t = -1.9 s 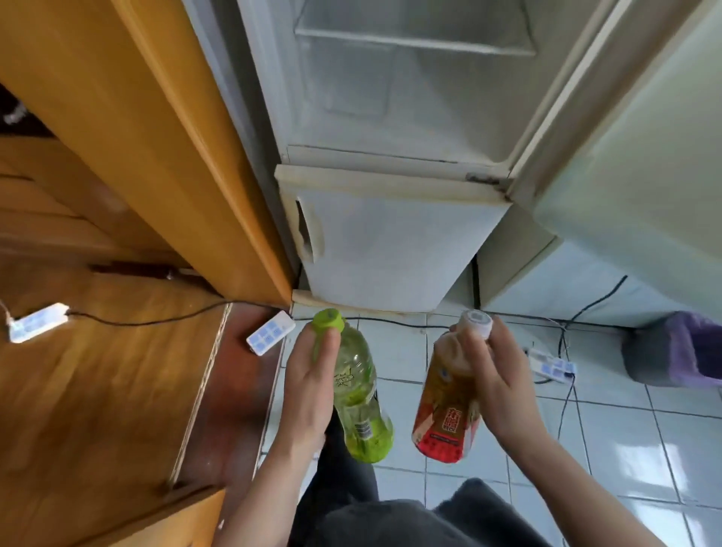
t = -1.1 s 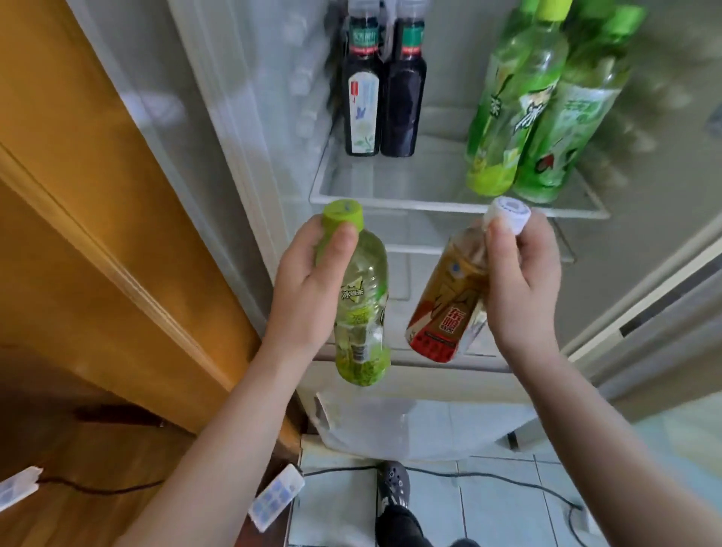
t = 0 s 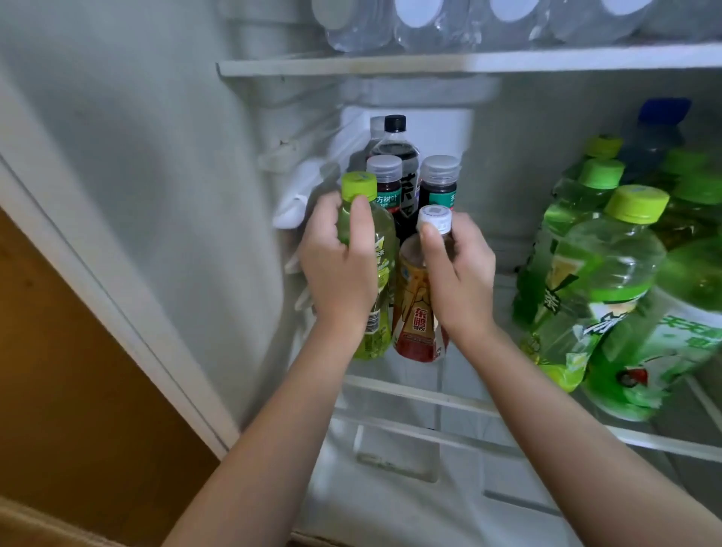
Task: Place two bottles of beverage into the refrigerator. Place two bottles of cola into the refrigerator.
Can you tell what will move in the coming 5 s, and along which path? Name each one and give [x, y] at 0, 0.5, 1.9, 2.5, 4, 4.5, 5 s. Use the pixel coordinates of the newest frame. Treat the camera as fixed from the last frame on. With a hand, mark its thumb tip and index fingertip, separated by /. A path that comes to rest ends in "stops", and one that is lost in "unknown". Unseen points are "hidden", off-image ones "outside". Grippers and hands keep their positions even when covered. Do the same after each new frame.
left hand: [356, 199]/[371, 204] [336, 219]/[341, 197] outside unknown
right hand: [429, 221]/[421, 224] [452, 243]/[442, 218] unknown

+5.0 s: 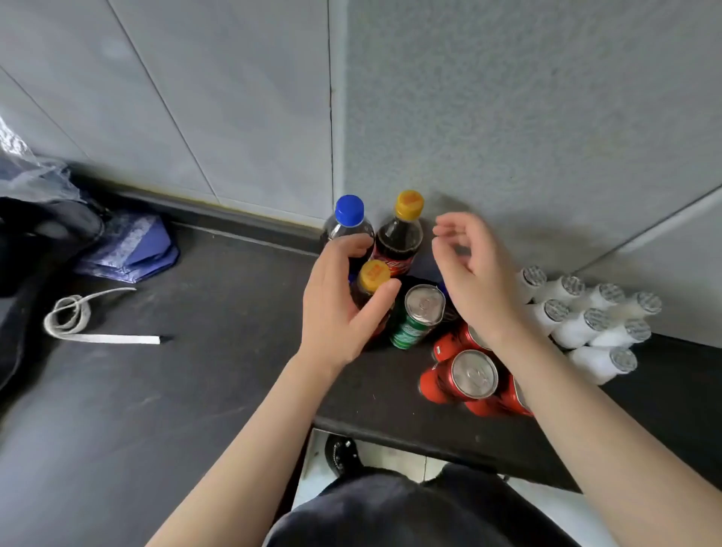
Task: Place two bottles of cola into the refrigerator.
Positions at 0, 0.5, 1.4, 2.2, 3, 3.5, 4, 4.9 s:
Coca-Cola bottle with yellow cap: [372, 295] [371, 306] [291, 413] outside hidden hidden hidden hidden
Coca-Cola bottle with yellow cap: [398, 240] [395, 243] [455, 267] outside hidden hidden hidden hidden
left hand: [391, 276]/[373, 241] [377, 292]/[377, 274] [248, 367]/[276, 368] outside unknown
right hand: [436, 237]/[432, 220] [392, 214]/[402, 207] [518, 195]/[517, 149] outside unknown

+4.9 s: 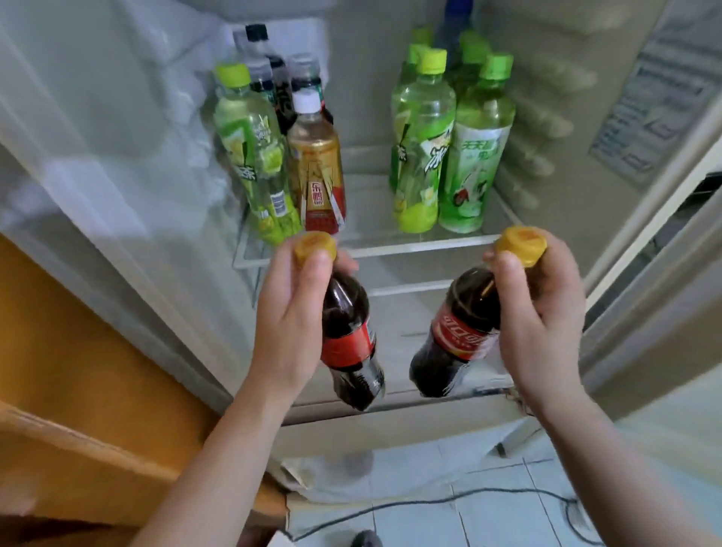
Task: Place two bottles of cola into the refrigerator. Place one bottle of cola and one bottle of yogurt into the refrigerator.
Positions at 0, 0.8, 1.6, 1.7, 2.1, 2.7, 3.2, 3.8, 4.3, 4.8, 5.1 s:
Coca-Cola bottle with yellow cap: [343, 327] [381, 141] [374, 132] [374, 129] [366, 113] [352, 82] [346, 100] [346, 100] hidden hidden hidden
Coca-Cola bottle with yellow cap: [468, 321] [441, 126] [423, 136] [422, 143] [413, 130] [386, 122] [378, 130] [379, 133] hidden hidden hidden
left hand: [326, 251]/[347, 252] [379, 42]/[384, 53] [429, 212]/[377, 158] [429, 210]/[378, 157] [424, 197]/[379, 148] [401, 191]/[363, 144] [399, 207]/[349, 165] [421, 252]/[405, 219] [528, 501]/[532, 496] outside outside
right hand: [503, 250]/[498, 246] [464, 48]/[466, 34] [446, 54]/[433, 40] [465, 64]/[443, 44] [504, 150]/[502, 132] [452, 207]/[482, 167] [456, 225]/[484, 190] [509, 329]/[524, 307] outside outside unknown

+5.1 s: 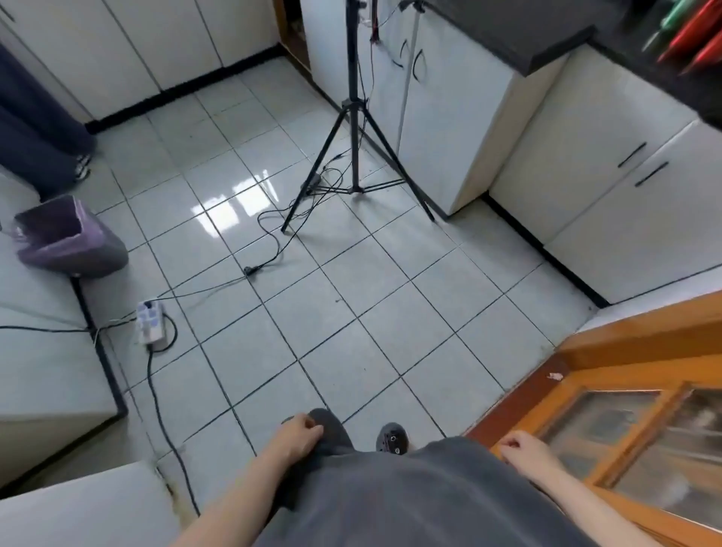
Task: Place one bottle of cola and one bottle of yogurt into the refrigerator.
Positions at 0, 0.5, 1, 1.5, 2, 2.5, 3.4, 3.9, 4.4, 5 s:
Pepsi bottle with blue cap: hidden hidden outside outside outside outside outside outside [620, 3] [493, 75]
white AD yogurt bottle: hidden outside outside outside outside outside outside outside outside [548, 27]
left hand: [319, 429]/[317, 433] [419, 296]/[415, 299] [528, 170]/[518, 174] [600, 130]/[597, 133] [636, 44]/[645, 42] outside outside outside outside [513, 70]/[482, 46]
right hand: [500, 446]/[497, 446] [559, 391]/[561, 389] [634, 250]/[629, 248] [716, 142]/[706, 145] outside outside outside outside outside outside

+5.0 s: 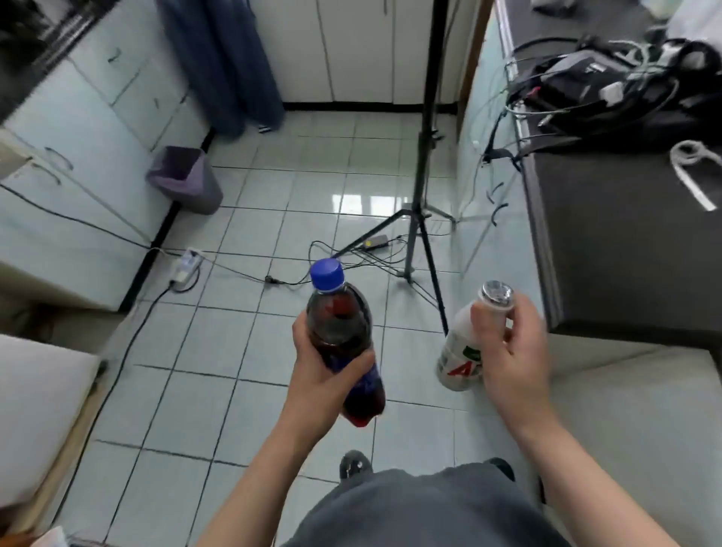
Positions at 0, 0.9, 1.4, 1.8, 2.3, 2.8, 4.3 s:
Pepsi bottle with blue cap: [344, 344] outside outside outside outside outside outside
white AD yogurt bottle: [470, 339] outside outside outside outside outside hidden
left hand: [371, 357]/[329, 309] outside outside outside outside outside outside
right hand: [481, 303]/[475, 300] outside outside outside outside outside outside

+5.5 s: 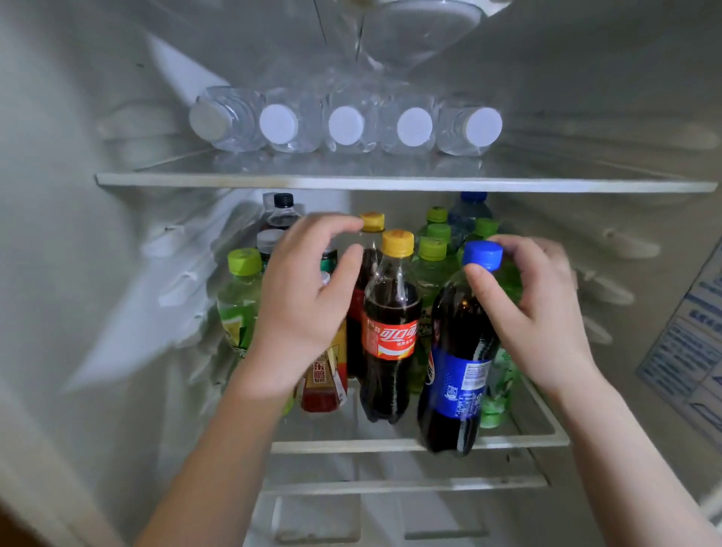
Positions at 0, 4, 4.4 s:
Coca-Cola bottle with yellow cap: [363, 288] [339, 253] [345, 261]
left hand: [357, 243]/[365, 220] [341, 230]/[348, 198] [397, 209]/[397, 219]
right hand: [475, 266]/[477, 239] [443, 260]/[458, 254] [445, 262]/[460, 253]

